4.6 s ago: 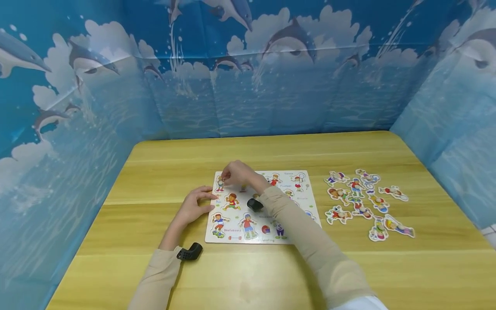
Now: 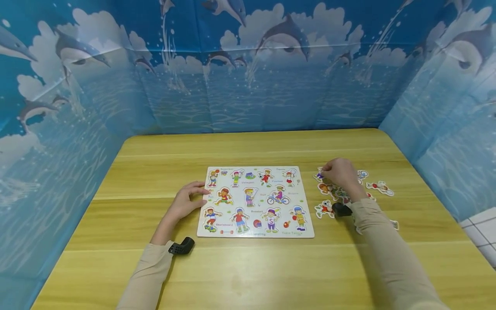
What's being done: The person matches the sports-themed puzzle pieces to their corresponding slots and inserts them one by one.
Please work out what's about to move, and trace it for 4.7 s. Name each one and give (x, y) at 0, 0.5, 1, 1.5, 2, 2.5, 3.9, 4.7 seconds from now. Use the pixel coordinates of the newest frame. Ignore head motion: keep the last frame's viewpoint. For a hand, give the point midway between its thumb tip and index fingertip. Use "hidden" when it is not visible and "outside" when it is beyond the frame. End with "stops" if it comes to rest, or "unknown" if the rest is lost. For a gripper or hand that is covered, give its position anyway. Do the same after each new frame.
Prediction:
baseball player puzzle piece: (322, 175) (319, 173) (314, 173) (306, 172) (298, 176) (290, 183) (273, 208) (270, 220)
right hand: (330, 173) (328, 171) (322, 171) (314, 170) (306, 174) (297, 182) (282, 207) (277, 217)

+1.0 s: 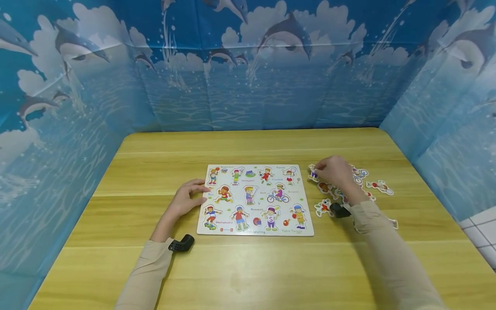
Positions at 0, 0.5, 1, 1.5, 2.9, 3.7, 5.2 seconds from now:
baseball player puzzle piece: (314, 173) (307, 172) (299, 176) (290, 182) (273, 207) (270, 219) (272, 220)
right hand: (322, 171) (315, 169) (306, 173) (297, 181) (282, 206) (277, 216) (292, 205)

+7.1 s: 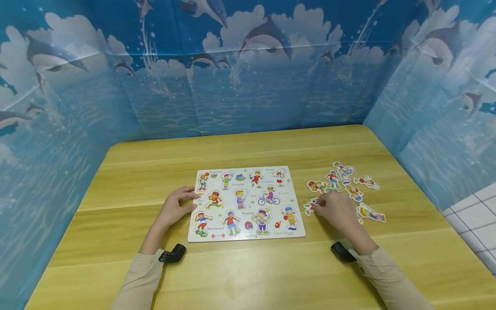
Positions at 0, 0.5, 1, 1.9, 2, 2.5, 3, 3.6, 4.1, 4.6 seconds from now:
soccer player puzzle piece: (314, 206) (312, 204) (311, 203) (298, 196) (296, 195) (288, 190) (278, 189) (268, 184) (261, 182) (256, 179)
right hand: (325, 206) (324, 205) (323, 202) (308, 193) (307, 193) (298, 188) (287, 185) (278, 179) (273, 179) (269, 176)

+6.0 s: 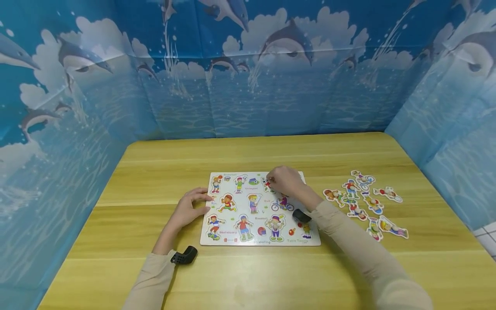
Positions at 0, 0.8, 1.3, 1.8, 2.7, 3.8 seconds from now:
right hand: (278, 183) (289, 183) (305, 185) (324, 191) (341, 195) (335, 192)

